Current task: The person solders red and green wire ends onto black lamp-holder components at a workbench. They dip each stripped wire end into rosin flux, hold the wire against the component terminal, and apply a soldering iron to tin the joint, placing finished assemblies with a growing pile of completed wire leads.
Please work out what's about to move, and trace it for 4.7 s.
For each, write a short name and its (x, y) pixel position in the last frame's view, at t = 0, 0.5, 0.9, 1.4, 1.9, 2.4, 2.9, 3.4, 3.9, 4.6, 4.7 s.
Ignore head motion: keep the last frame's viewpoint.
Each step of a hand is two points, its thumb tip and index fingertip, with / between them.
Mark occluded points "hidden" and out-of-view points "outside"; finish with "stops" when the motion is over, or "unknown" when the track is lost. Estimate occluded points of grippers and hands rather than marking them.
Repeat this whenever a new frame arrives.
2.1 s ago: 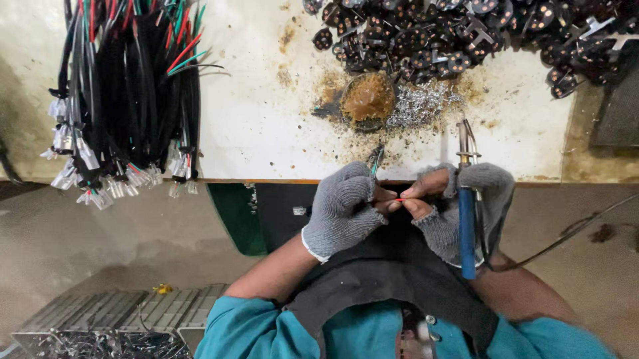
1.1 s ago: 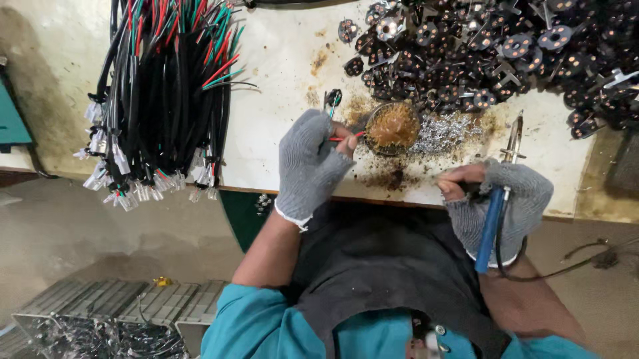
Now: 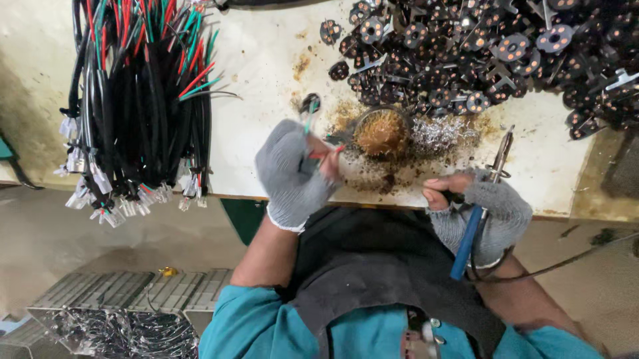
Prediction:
blue-handled soldering iron: (481, 204) (481, 222) (476, 225) (435, 210) (436, 210) (433, 210) (441, 246) (433, 238) (437, 241) (445, 248) (443, 248)
wire lead with black lamp holder: (312, 130) (395, 212) (397, 219) (391, 192) (388, 187) stops
left hand: (337, 151)/(321, 161) (390, 251)/(381, 242) (397, 257)/(387, 250) (379, 221)/(372, 205) (381, 205)/(374, 191) (379, 206)/(374, 189) (383, 198)/(378, 190) (385, 202)/(379, 192) (387, 192)/(380, 191) (388, 195)/(381, 191) (387, 198)/(381, 192)
right hand: (429, 186)/(436, 187) (428, 198)/(424, 195) (417, 210)/(423, 201) (410, 200)/(406, 196) (404, 197)/(407, 194) (410, 194)/(406, 183) (415, 242)/(416, 223) (416, 249)/(408, 226) (414, 237)/(412, 221) stops

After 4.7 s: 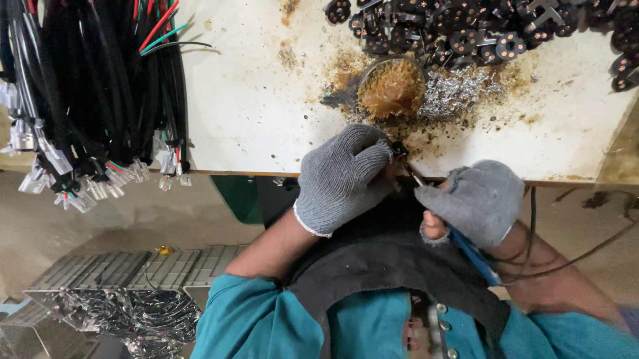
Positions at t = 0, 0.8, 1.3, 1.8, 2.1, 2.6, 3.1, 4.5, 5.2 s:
blue-handled soldering iron: (449, 219) (440, 216) (468, 194) (460, 180) (517, 175) (478, 180) (473, 171) (532, 165) outside
black lamp holder with metal bracket: (625, 76) (625, 76) (625, 76) (625, 76) (625, 76) (625, 76) (625, 76) (625, 76) (617, 93)
right hand: (422, 209)/(418, 195) (426, 200)/(426, 196) (437, 195)/(449, 182) (425, 172)/(447, 159) (450, 160)/(478, 144) (425, 158)/(431, 150) (425, 157)/(428, 142) (493, 126)/(516, 120) (590, 102)/outside

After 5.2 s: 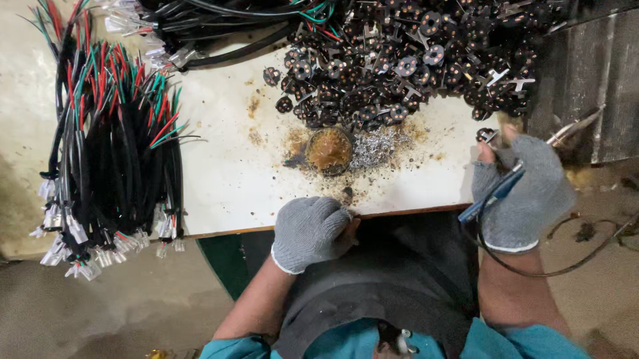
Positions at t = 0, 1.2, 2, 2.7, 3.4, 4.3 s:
blue-handled soldering iron: (524, 168) (417, 218) (427, 230) (415, 202) (381, 202) (380, 200)
black lamp holder with metal bracket: (487, 136) (363, 212) (364, 224) (353, 194) stops
left hand: (354, 223)/(340, 222) (354, 225)/(367, 197) (355, 233)/(349, 217) (352, 220)/(357, 195) (348, 206)/(344, 196) (348, 203)/(345, 195)
right hand: (478, 144)/(517, 138) (377, 219)/(382, 213) (383, 240)/(382, 226) (374, 194)/(388, 190) (360, 195)/(363, 181) (358, 192)/(363, 181)

